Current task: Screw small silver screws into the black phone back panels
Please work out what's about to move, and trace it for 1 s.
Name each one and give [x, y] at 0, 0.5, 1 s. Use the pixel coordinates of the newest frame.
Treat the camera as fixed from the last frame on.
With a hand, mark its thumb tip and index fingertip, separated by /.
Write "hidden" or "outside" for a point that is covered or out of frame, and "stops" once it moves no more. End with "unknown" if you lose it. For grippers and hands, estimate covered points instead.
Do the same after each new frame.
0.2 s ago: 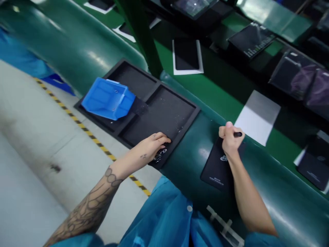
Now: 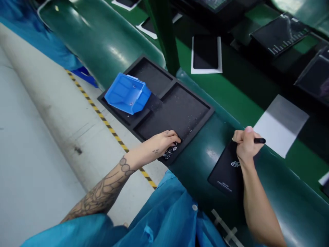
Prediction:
left hand: [174, 141]/[181, 145] [177, 144]/[175, 146] [191, 163]/[190, 161]

